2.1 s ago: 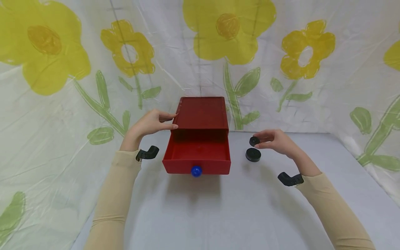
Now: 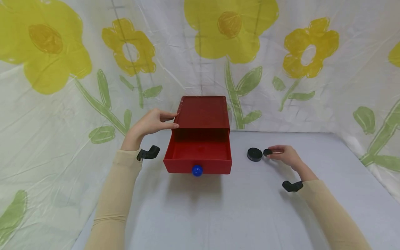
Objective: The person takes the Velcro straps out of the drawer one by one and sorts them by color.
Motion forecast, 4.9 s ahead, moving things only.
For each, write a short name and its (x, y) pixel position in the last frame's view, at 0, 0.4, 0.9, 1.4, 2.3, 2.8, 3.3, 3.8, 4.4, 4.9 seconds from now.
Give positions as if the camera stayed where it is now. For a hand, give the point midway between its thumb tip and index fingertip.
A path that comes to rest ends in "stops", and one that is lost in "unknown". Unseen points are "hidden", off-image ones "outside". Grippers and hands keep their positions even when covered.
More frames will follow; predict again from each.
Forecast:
right hand: (266, 152) (266, 153) (265, 154) (264, 155) (266, 151) (261, 151) (254, 152) (242, 156) (217, 171) (203, 173)

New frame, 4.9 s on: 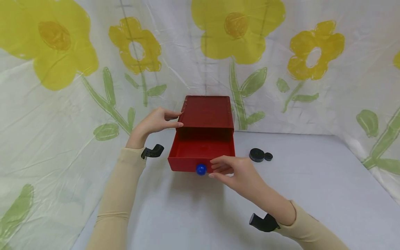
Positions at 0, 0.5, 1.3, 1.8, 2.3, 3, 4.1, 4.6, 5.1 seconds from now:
red drawer with blue knob: (202, 155) (202, 155) (202, 149) (203, 141) (204, 139) (205, 135) stops
right hand: (208, 171) (202, 175) (201, 166) (202, 154) (202, 147) (203, 141) (204, 152) (202, 156) (202, 156)

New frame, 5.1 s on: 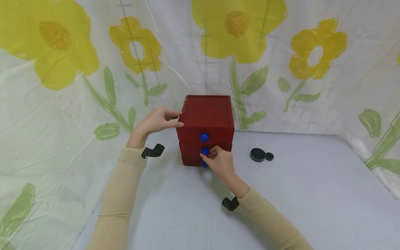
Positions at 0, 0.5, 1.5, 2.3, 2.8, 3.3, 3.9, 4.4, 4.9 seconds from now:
red drawer with blue knob: (205, 149) (205, 151) (205, 158) (205, 163) (205, 167) stops
right hand: (202, 156) (202, 159) (202, 172) (202, 180) (203, 185) (203, 190) (203, 191) (204, 186) (207, 175)

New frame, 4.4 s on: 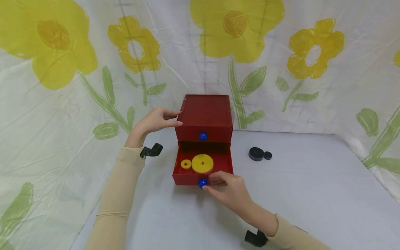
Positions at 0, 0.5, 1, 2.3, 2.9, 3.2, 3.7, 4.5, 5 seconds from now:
right hand: (203, 185) (205, 174) (205, 164) (198, 159) (199, 162) (199, 163) (200, 163) (198, 158) (201, 156)

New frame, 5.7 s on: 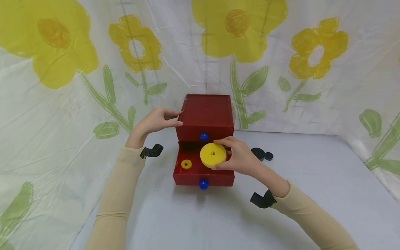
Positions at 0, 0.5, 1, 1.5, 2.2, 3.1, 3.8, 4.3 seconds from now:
large yellow Velcro roll: (213, 155) (221, 153) (228, 151) (235, 150) (245, 149) (254, 153) (257, 159) (259, 163)
right hand: (210, 155) (219, 153) (226, 152) (233, 151) (243, 150) (252, 154) (255, 159) (257, 164)

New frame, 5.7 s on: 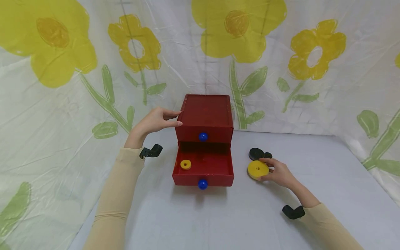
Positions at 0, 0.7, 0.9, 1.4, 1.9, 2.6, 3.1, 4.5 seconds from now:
right hand: (257, 169) (258, 169) (259, 169) (260, 169) (261, 165) (244, 159) (228, 157) (189, 158)

